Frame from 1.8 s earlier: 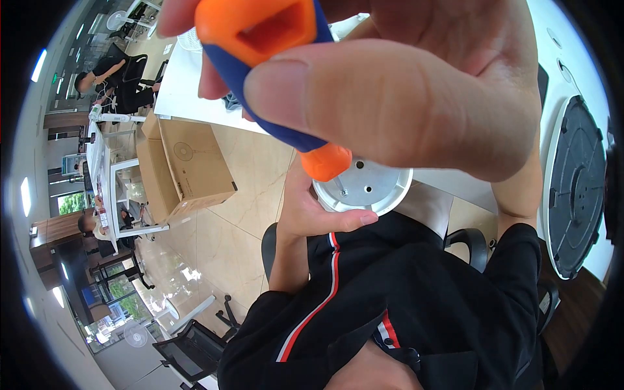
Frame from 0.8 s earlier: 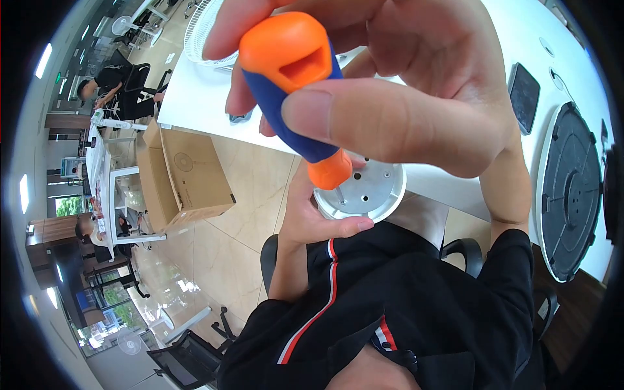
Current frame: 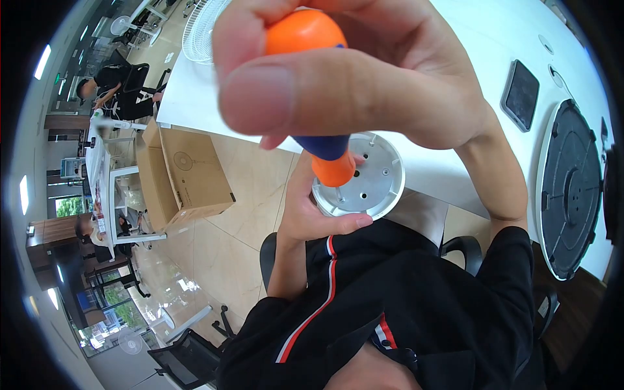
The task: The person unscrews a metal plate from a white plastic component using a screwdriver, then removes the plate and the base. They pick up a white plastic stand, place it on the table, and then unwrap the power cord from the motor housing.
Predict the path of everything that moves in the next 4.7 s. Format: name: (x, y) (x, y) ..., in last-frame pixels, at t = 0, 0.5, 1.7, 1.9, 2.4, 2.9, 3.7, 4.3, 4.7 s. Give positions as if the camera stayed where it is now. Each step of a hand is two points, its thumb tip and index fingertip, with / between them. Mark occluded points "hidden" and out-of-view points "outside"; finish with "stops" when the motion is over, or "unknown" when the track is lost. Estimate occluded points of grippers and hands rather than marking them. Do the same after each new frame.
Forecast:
orange and blue screwdriver: hidden (281, 135) (283, 124) (265, 120) (255, 128) (282, 109) (286, 136) (291, 145) (306, 139)
left hand: (368, 224)/(351, 151) (368, 223)/(354, 159) (375, 227)/(364, 162) (375, 226)/(364, 162) (370, 225)/(354, 156) (371, 225)/(360, 160) (375, 224)/(360, 155) (370, 221)/(343, 137) (371, 222)/(340, 131)

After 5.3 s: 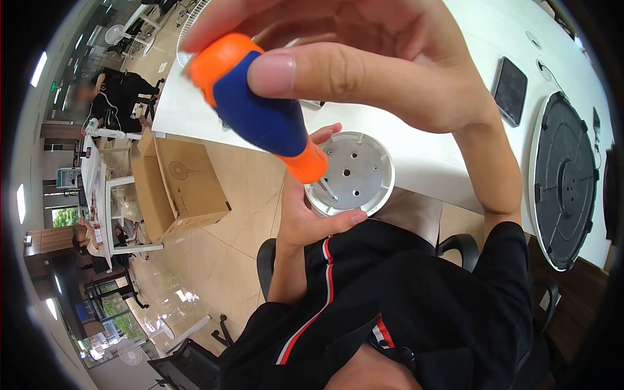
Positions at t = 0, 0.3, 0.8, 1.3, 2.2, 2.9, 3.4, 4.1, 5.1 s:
orange and blue screwdriver: (273, 122) (278, 125) (285, 103) (272, 111) (277, 114) (272, 116) (274, 106) (284, 94) (267, 104)
round metal plate with holes: (350, 174) (351, 174) (351, 174) (334, 176) (346, 174) stops
white plastic stand tube: (349, 182) (350, 182) (351, 183) (335, 184) (346, 184) stops
small metal screw: (335, 199) (336, 199) (337, 198) (317, 200) (329, 197) stops
left hand: (363, 216)/(323, 130) (364, 216)/(329, 137) (367, 224)/(324, 137) (348, 222)/(302, 146) (327, 203)/(330, 189) (329, 202)/(330, 189) (330, 202)/(329, 190) (332, 200)/(330, 188) (328, 203)/(329, 187)
right hand: (260, 64)/(200, 39) (281, 49)/(205, 28) (293, 39)/(201, 28) (260, 64)/(191, 40) (250, 67)/(193, 11) (317, 121)/(200, 22) (309, 110)/(202, 18) (270, 60)/(217, 11) (239, 102)/(191, 6)

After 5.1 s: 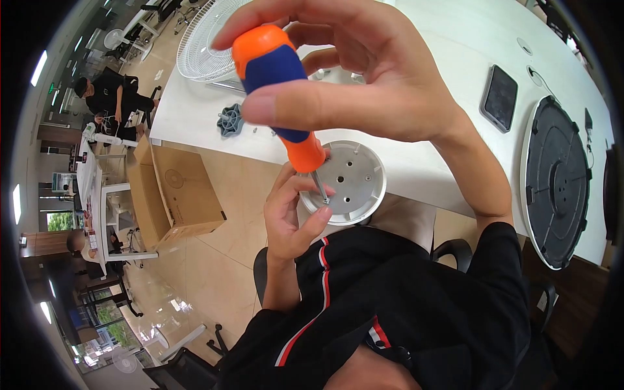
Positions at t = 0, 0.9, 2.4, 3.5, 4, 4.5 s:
orange and blue screwdriver: (287, 112) (303, 111) (317, 109) (339, 139) (344, 150) (344, 154)
small metal screw: (327, 201) (329, 201) (335, 202) (306, 189) (267, 133) (263, 133)
left hand: (327, 208)/(328, 193) (329, 207)/(325, 194) (333, 209)/(333, 195) (305, 195)/(304, 183) (268, 142)/(263, 133) (265, 139)/(261, 130)
right hand: (270, 109)/(215, 18) (305, 106)/(221, 20) (304, 32)/(268, 11) (341, 187)/(323, 130) (358, 186)/(335, 145) (358, 184)/(338, 143)

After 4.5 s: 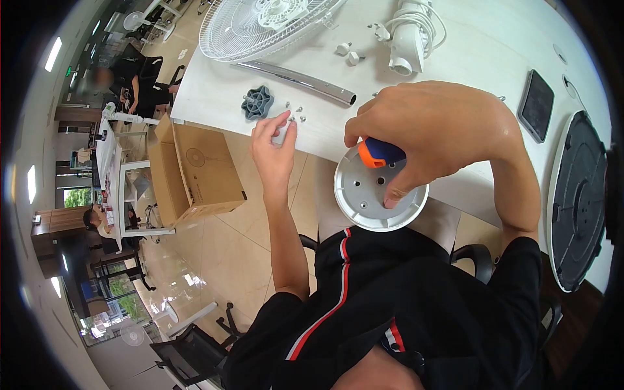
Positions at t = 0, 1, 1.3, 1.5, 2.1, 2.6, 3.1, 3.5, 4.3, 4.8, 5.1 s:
orange and blue screwdriver: (382, 152) (384, 164) (381, 168) (392, 148) (436, 43) (433, 41) (428, 49) (390, 45) (399, 127) (393, 125) (394, 125)
round metal plate with holes: (381, 182) (373, 187) (371, 188) (371, 176) outside (365, 0) (353, 23) (337, 59) (389, 124) stops
white plastic stand tube: (381, 193) (373, 193) (370, 193) (367, 217) (377, 182) (374, 184) (255, 209) (204, 203) (237, 172) stops
left hand: (293, 125)/(289, 115) (384, 241)/(348, 136) (386, 234)/(347, 137) (385, 229)/(341, 138) (380, 238)/(350, 134) (373, 244)/(343, 136) (201, 314)/(157, 183) (194, 233)/(148, 207) (246, 171)/(216, 171) stops
right hand: (395, 187)/(376, 139) (411, 196)/(380, 149) (412, 197)/(383, 149) (405, 194)/(374, 139) outside outside/(325, 15) (372, 17)/(339, 34) (349, 89)/(326, 43) (374, 149)/(393, 106) (365, 143)/(391, 105) (364, 142)/(392, 104)

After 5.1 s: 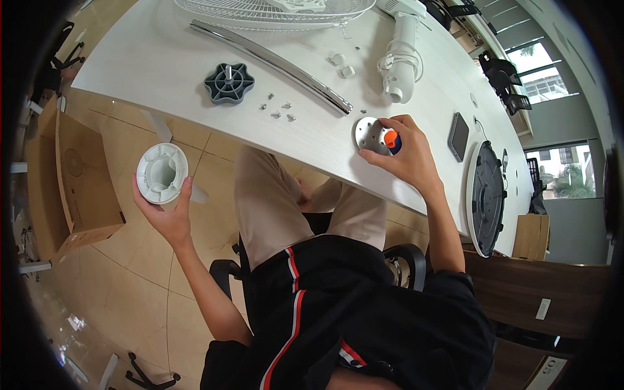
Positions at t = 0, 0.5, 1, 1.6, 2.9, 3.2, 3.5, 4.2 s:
orange and blue screwdriver: (393, 142) (387, 267) (315, 328) (233, 183) (230, 192) (244, 190) (240, 189) (207, 224)
white plastic stand tube: (166, 175) (170, 176) (168, 176) (155, 185) (114, 216) (128, 231) (138, 217) (148, 238)
left hand: (188, 178)/(138, 173) (186, 177)/(142, 168) (184, 179)/(138, 170) (190, 189)/(126, 189) (94, 297)/(91, 276) (92, 296)/(95, 282) (95, 295)/(99, 272) (106, 259)/(114, 242)
right hand: (365, 154)/(384, 124) (359, 338)/(354, 245) outside/(280, 312) (197, 187)/(201, 173) (199, 185)/(203, 166) (214, 185)/(222, 161) (206, 187)/(216, 158) (178, 247)/(175, 209)

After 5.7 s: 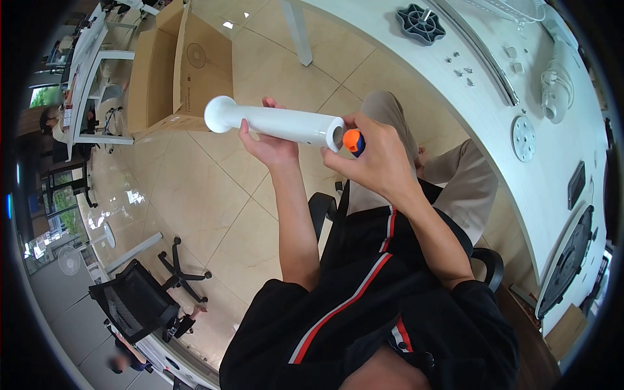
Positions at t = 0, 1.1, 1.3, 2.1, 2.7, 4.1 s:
orange and blue screwdriver: (356, 144) (375, 152) (373, 152) (358, 140) (375, 136) (571, 178)
white plastic stand tube: (277, 123) (255, 106) (253, 106) (253, 108) (274, 116) (257, 87)
left hand: (242, 121)/(260, 104) (251, 106)/(248, 89) (249, 106)/(245, 91) (242, 107)/(246, 91) (241, 108)/(255, 100) (236, 113)/(265, 108)
right hand: (331, 152)/(346, 127) (351, 136)/(344, 137) (344, 134)/(344, 140) (336, 147)/(346, 119) (352, 137)/(353, 103) (570, 179)/(575, 179)

